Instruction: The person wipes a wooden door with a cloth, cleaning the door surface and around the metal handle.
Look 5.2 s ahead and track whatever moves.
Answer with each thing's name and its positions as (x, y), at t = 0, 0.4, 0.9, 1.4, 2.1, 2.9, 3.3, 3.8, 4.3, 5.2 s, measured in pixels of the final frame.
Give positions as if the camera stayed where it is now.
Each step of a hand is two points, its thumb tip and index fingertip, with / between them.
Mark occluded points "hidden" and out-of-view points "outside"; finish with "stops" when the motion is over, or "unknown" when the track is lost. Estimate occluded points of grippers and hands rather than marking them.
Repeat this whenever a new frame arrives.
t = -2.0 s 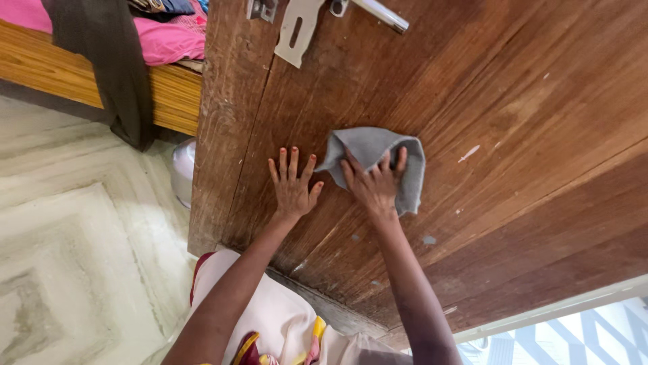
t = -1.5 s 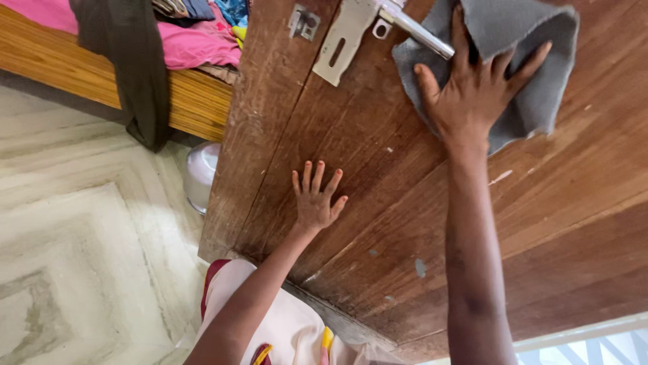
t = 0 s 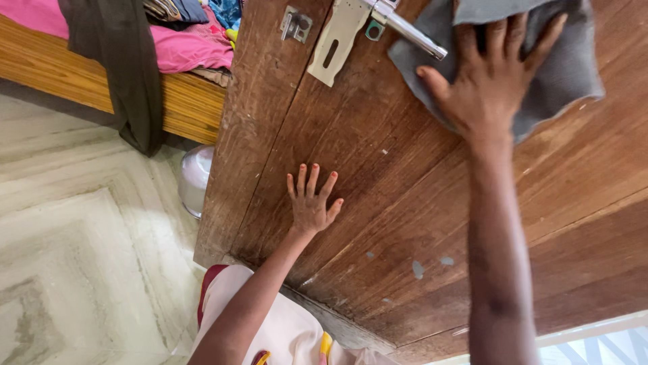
grey cleaning cloth: (501, 61) (374, 138) (519, 191) (552, 168) (429, 129) (410, 163) (590, 169) (524, 246) (395, 168) (398, 147)
left hand: (341, 199)/(333, 173) (344, 199)/(336, 173) (348, 199)/(339, 172) (346, 197)/(337, 170) (346, 198)/(337, 172) (344, 198)/(336, 171) (345, 196)/(336, 169) (346, 196)/(337, 169) (345, 197)/(338, 169) (385, 220)/(380, 201)
right hand: (416, 69)/(464, 1) (334, 158)/(342, 119) (475, 171)/(524, 153) (533, 149)/(574, 127) (416, 124)/(424, 96) (375, 156)/(390, 125) (566, 143)/(624, 127) (494, 223)/(537, 225) (373, 173)/(379, 147) (369, 142)/(378, 113)

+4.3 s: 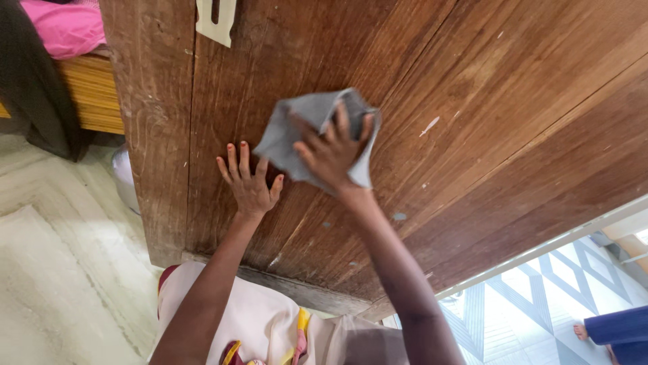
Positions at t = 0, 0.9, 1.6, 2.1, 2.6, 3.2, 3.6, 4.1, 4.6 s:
grey cleaning cloth: (322, 139) (315, 116) (410, 133) (470, 145) (547, 68) (555, 60) (450, 69) (308, 81) (323, 77)
left hand: (280, 177)/(265, 149) (317, 195)/(310, 176) unknown
right hand: (300, 147)/(302, 119) (284, 115)/(285, 81) (480, 199)/(512, 186) (438, 222)/(464, 212) (439, 227)/(461, 216) (444, 229)/(462, 219) stops

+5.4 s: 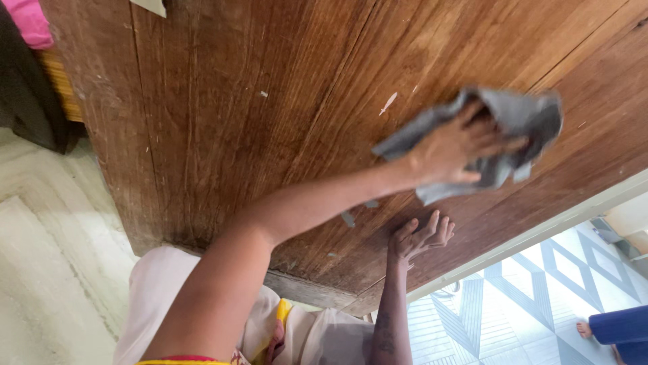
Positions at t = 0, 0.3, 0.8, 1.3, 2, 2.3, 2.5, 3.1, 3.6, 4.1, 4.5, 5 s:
grey cleaning cloth: (478, 142) (484, 134) (317, 112) (366, 156) (283, 49) (216, 91) (281, 45) (296, 14) (264, 39) (236, 83) (248, 55) (244, 71)
left hand: (485, 186)/(533, 140) (493, 179)/(542, 124) (361, 151)/(342, 87) (290, 154)/(267, 118) (237, 163)/(220, 132) (214, 158)/(187, 130) (215, 157)/(186, 129) stops
right hand: (416, 219)/(439, 213) (418, 220)/(441, 213) (402, 217)/(405, 213) (345, 147)/(360, 134) (224, 48)/outside (187, 116)/(164, 76) (241, 50)/outside (236, 15)/outside (211, 45)/outside (188, 101)/(186, 50) (210, 63)/(213, 16) (205, 79)/(205, 37)

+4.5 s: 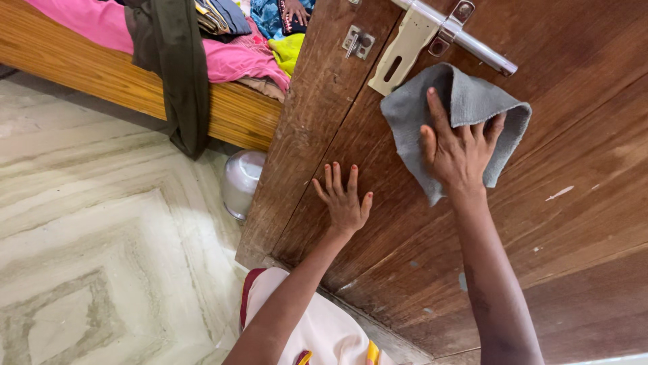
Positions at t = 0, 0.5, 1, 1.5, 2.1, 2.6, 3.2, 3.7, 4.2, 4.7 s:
grey cleaning cloth: (456, 127) (435, 134) (414, 150) (433, 194) (452, 189) (608, 123) (529, 92) (472, 114) (458, 127) (448, 157)
right hand: (422, 128)/(431, 93) (399, 135)/(408, 103) (379, 151)/(386, 119) (402, 194)/(413, 166) (422, 184)/(440, 157) (548, 112)/(628, 79) (449, 78)/(544, 38) (417, 108)/(452, 67) (396, 134)/(428, 97) (416, 151)/(434, 121)

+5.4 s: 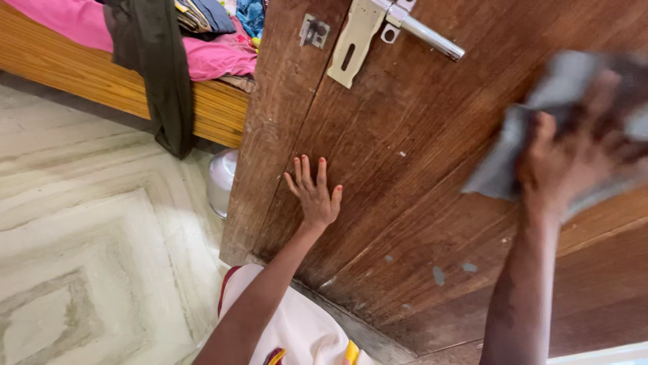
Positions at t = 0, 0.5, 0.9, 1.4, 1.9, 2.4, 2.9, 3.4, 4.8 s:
grey cleaning cloth: (572, 132) (430, 206) (495, 95) (479, 50) (537, 157) (424, 147) (633, 253) (522, 203) (494, 36)
right hand: (543, 112)/(609, 83) (395, 202)/(419, 174) (433, 88)/(498, 39) (401, 53)/outside (545, 133)/(613, 132) (385, 147)/(405, 110) (626, 239)/outside (497, 176)/(559, 166) (404, 50)/outside

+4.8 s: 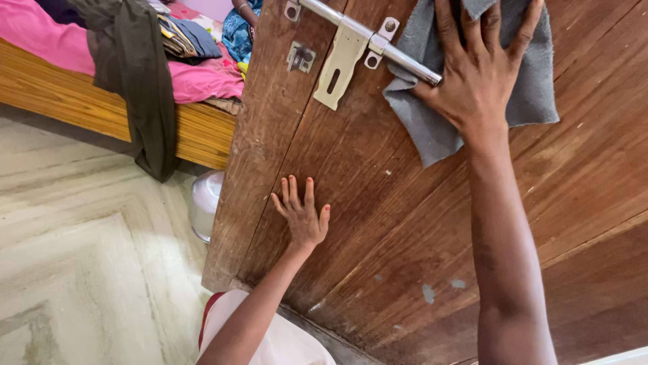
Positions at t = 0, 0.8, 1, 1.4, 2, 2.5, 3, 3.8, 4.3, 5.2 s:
grey cleaning cloth: (474, 71) (472, 82) (465, 75) (455, 80) (452, 80) (450, 92) (410, 150) (438, 102) (458, 67) (486, 106)
right hand: (392, 82)/outside (405, 84)/(458, 14) (404, 83)/(430, 16) (398, 82)/(420, 12) (406, 83)/(423, 17) (393, 90)/(448, 38) (369, 153)/(393, 112) unknown

